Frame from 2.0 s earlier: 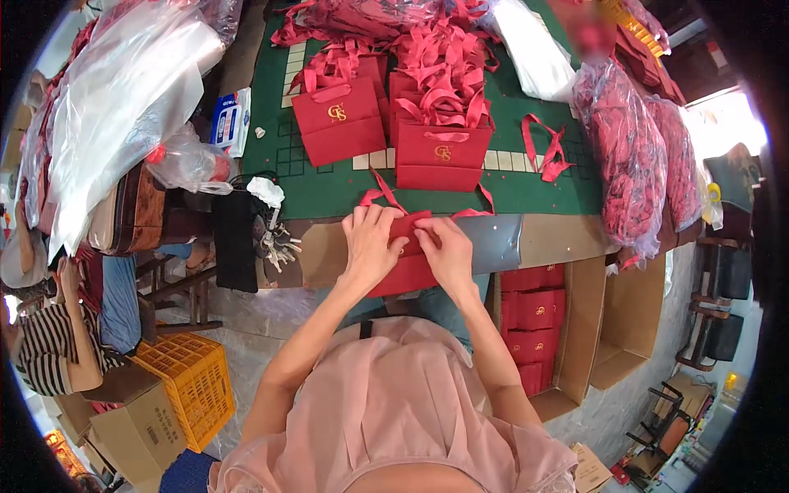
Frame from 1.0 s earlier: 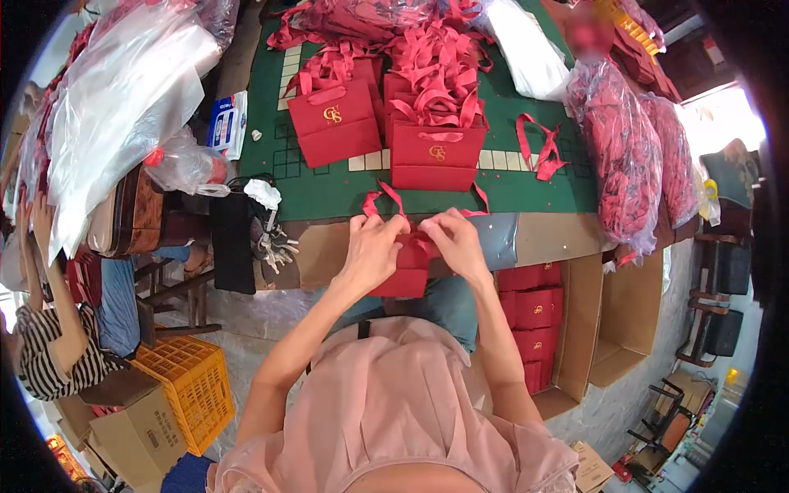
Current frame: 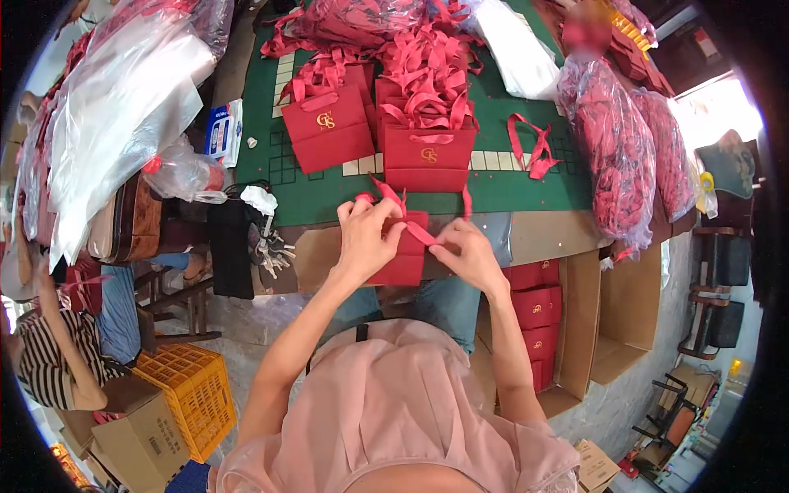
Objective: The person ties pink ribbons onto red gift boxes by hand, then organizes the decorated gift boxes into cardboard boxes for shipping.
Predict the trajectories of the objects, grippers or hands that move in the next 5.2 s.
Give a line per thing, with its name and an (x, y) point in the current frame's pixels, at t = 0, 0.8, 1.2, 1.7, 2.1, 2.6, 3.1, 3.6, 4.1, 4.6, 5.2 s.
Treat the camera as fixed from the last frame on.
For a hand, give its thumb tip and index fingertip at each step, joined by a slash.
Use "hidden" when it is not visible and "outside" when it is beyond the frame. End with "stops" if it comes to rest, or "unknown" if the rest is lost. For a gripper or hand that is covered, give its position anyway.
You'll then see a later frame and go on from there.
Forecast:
red gift bag with ribbon handles: (394, 249) (410, 247) (410, 245) (402, 249) (403, 251) (410, 251) (412, 258) (413, 263) stops
left hand: (402, 228)/(397, 217) (392, 268)/(393, 263) (401, 254)/(400, 245) (384, 222)/(379, 207) (386, 226)/(385, 214) (383, 225)/(383, 218) (398, 238)/(390, 225) (401, 245)/(399, 239) (391, 232)/(383, 229) (397, 227)/(387, 224) (408, 234)/(404, 225)
right hand: (434, 247)/(439, 240) (455, 207)/(453, 209) (405, 260)/(404, 245) (408, 232)/(413, 228) (398, 231)/(406, 232) (395, 235)/(401, 236) (412, 221)/(412, 218) (406, 236)/(400, 236) (428, 203)/(433, 206) (427, 215)/(430, 214) (416, 221)/(415, 218)

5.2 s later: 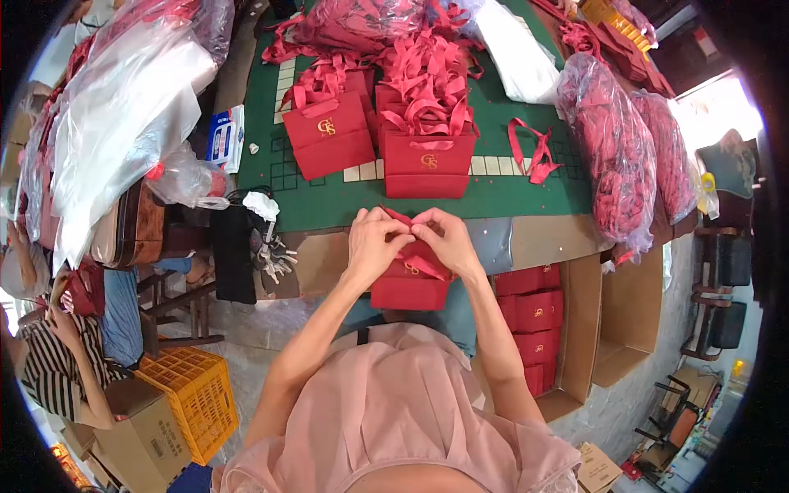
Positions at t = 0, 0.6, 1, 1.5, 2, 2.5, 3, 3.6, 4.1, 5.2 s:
red gift bag with ribbon handles: (411, 271) (418, 279) (364, 224) (320, 150) (339, 115) (336, 110) (337, 118) stops
pile of red gift bags with ribbons: (329, 127) (329, 127) (329, 127) (329, 127) (345, 113) (343, 110) (341, 129) stops
left hand: (409, 239)/(404, 231) (408, 290)/(399, 245) (354, 234)/(331, 197) (332, 166)/(273, 143) (349, 131)/(293, 101) (346, 130)/(294, 108) (426, 257)/(420, 224) (469, 286)/(489, 266) (470, 294)/(490, 276) (468, 321)/(488, 308)
right hand: (417, 227)/(416, 224) (476, 193)/(472, 195) (467, 209)/(469, 200) (427, 234)/(454, 204) (407, 180)/(434, 139) (416, 196)/(443, 156) (533, 302)/(543, 296) (483, 353)/(487, 352) (488, 387)/(525, 379) (489, 390)/(500, 387)

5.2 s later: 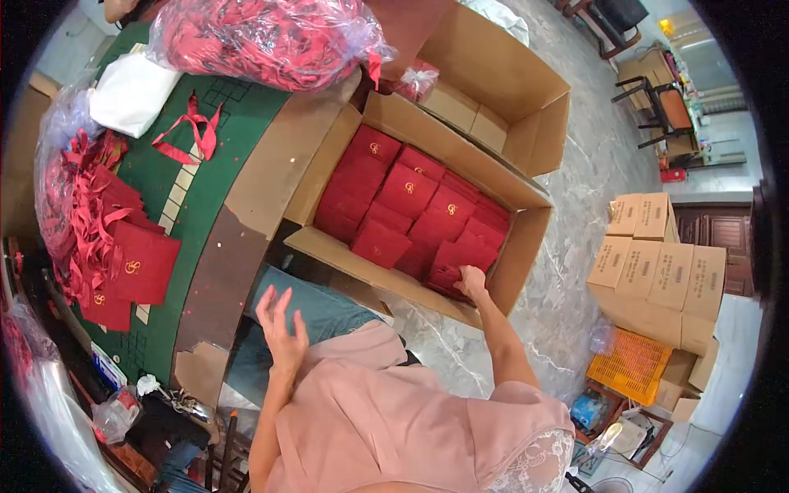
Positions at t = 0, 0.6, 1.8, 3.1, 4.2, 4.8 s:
stack of flat red gift bags: (459, 266) (459, 262) (436, 232) (190, 318) (161, 357) (150, 360)
left hand: (294, 313)/(288, 290) (293, 311)/(288, 289) (302, 308)/(283, 279) (203, 349)/(157, 334) (186, 388)/(162, 384) (181, 381)/(153, 383)
right hand: (453, 285)/(460, 272) (458, 276)/(479, 229) (452, 235)/(450, 213) (205, 333)/(179, 290) (155, 358)/(140, 333) (180, 328)/(174, 324)

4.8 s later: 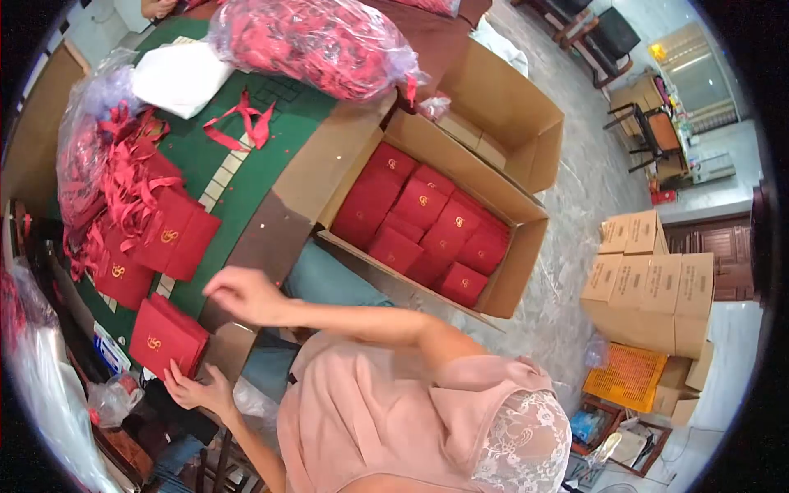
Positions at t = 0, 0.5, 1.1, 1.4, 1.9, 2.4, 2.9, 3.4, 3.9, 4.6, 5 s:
stack of flat red gift bags: (464, 285) (460, 284) (458, 284) (457, 286) (457, 286) (458, 288) (469, 287) (434, 222) (234, 307) (198, 342) (223, 336)
left hand: (201, 361)/(170, 360) (266, 327)/(256, 310) (281, 326)/(276, 306) (297, 327)/(292, 307) (304, 325)/(299, 304) (305, 324)/(301, 302) (309, 319)/(305, 300) (322, 312)/(298, 288) (273, 322)/(228, 308) (244, 356)/(220, 344) (194, 380)/(197, 375)
right hand: (218, 296)/(211, 292) (457, 283)/(464, 268) (455, 284)/(465, 267) (460, 275)/(463, 266) (455, 285)/(462, 265) (454, 286)/(462, 270) (470, 287)/(476, 268) (450, 219)/(445, 199) (276, 282)/(257, 251) (237, 294)/(234, 272) (252, 302)/(240, 278)

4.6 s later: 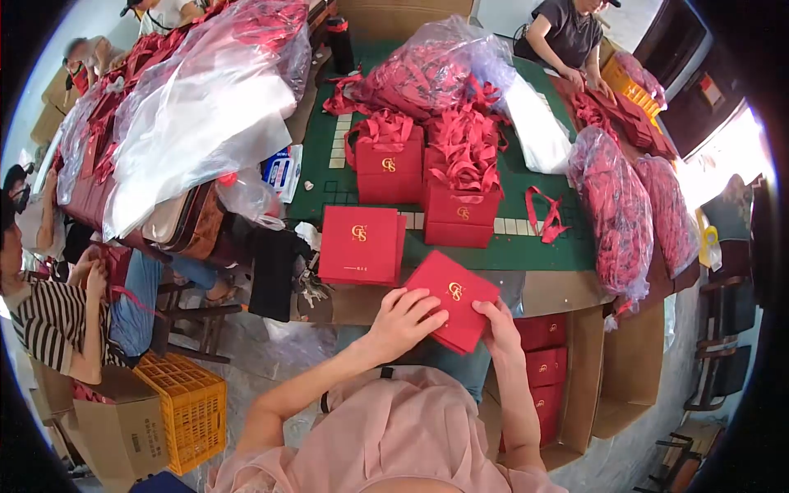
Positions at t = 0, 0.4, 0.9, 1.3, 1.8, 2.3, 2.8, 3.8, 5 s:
stack of flat red gift bags: (361, 245) (362, 246) (360, 235) (348, 212) (350, 206) stops
stack of flat red gift bags: (449, 299) (439, 311) (427, 302) (405, 291) (393, 295) (381, 285) (374, 282) stops
left hand: (431, 334)/(444, 314) (349, 290)/(343, 286) (347, 252)/(344, 251) (339, 226)/(338, 226) (342, 219)/(340, 217) (332, 218)/(332, 215) (328, 219)/(332, 227) (411, 328)/(423, 308) (527, 315)/(533, 310)
right hand: (475, 302)/(476, 287) (465, 314)/(468, 291) (449, 306)/(454, 284) (427, 291)/(432, 268) (413, 290)/(414, 267) (400, 278)/(404, 260) (390, 277)/(402, 259) (486, 277)/(484, 274) (629, 295)/(644, 297)

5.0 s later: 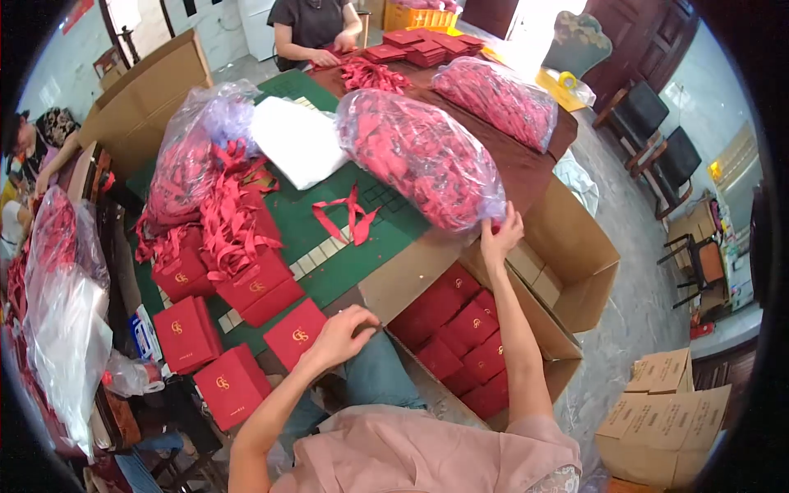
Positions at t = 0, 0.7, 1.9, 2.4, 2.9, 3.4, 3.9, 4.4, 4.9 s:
clear plastic sack of pink ribbons: (422, 158) (413, 163) (406, 173) (409, 172) (410, 172) (417, 168) (422, 169) stops
left hand: (370, 333)/(373, 324) (432, 247)/(434, 220) (411, 245)/(402, 245) (410, 240)/(402, 246) (410, 240)/(398, 248) (418, 262)/(418, 257) (418, 255)/(413, 250) stops
right hand: (491, 216)/(510, 206) (454, 228)/(468, 212) (426, 251)/(428, 247) (435, 260)/(438, 248) (418, 254)/(423, 245) (424, 256)/(429, 249) (426, 257)/(432, 251) stops

